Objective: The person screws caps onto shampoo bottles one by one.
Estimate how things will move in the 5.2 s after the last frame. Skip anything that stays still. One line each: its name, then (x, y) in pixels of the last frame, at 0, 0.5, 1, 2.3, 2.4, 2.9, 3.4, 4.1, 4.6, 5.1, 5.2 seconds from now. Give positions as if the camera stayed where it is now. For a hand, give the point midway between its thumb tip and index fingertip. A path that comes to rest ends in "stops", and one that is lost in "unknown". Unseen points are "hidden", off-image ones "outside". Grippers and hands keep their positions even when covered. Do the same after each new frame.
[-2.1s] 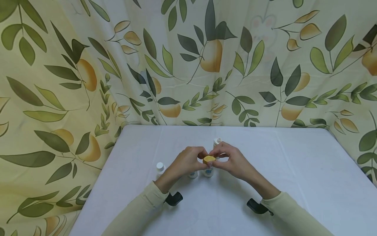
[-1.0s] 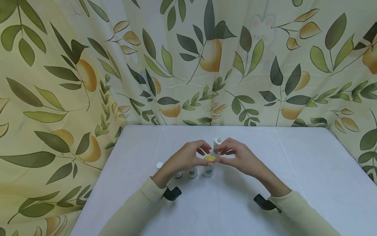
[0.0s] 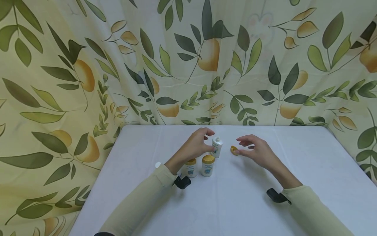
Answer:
small white shampoo bottle: (217, 147) (217, 147) (216, 148) (213, 143) (212, 142) (211, 138) (208, 136) (206, 135) (203, 132) (200, 131) (199, 131)
left hand: (222, 141) (224, 142) (224, 145) (220, 138) (220, 136) (219, 131) (216, 127) (213, 127) (211, 130) (207, 132) (206, 133)

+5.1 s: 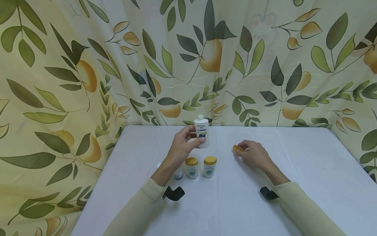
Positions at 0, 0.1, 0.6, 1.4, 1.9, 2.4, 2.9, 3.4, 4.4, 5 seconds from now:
small white shampoo bottle: (202, 132) (202, 132) (200, 134) (200, 138) (200, 139) (201, 139) (201, 139) (206, 140) (209, 142) (209, 142)
gold oval bottle cap: (237, 149) (237, 148) (235, 145) (234, 140) (230, 138) (228, 136) (225, 133) (223, 129) (214, 124) (212, 127)
left hand: (209, 133) (208, 134) (207, 135) (207, 139) (207, 140) (208, 141) (208, 139) (212, 141) (216, 142) (216, 142)
right hand: (243, 150) (243, 150) (240, 146) (238, 141) (235, 140) (232, 138) (229, 135) (228, 131) (222, 126) (220, 127)

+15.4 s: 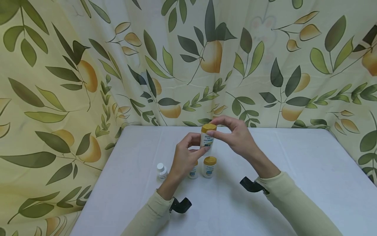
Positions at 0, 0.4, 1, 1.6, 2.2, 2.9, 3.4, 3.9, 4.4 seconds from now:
small white shampoo bottle: (206, 142) (207, 142) (209, 142) (213, 143) (217, 144) (224, 147) (227, 154) (227, 161) (226, 165)
gold oval bottle cap: (209, 128) (209, 128) (211, 129) (214, 132) (218, 133) (226, 137) (229, 144) (230, 151) (229, 155)
left hand: (213, 142) (214, 142) (215, 143) (220, 141) (225, 138) (231, 143) (234, 149) (235, 156) (234, 159)
right hand: (216, 130) (216, 130) (216, 129) (219, 132) (223, 134) (231, 138) (234, 145) (235, 150) (234, 154)

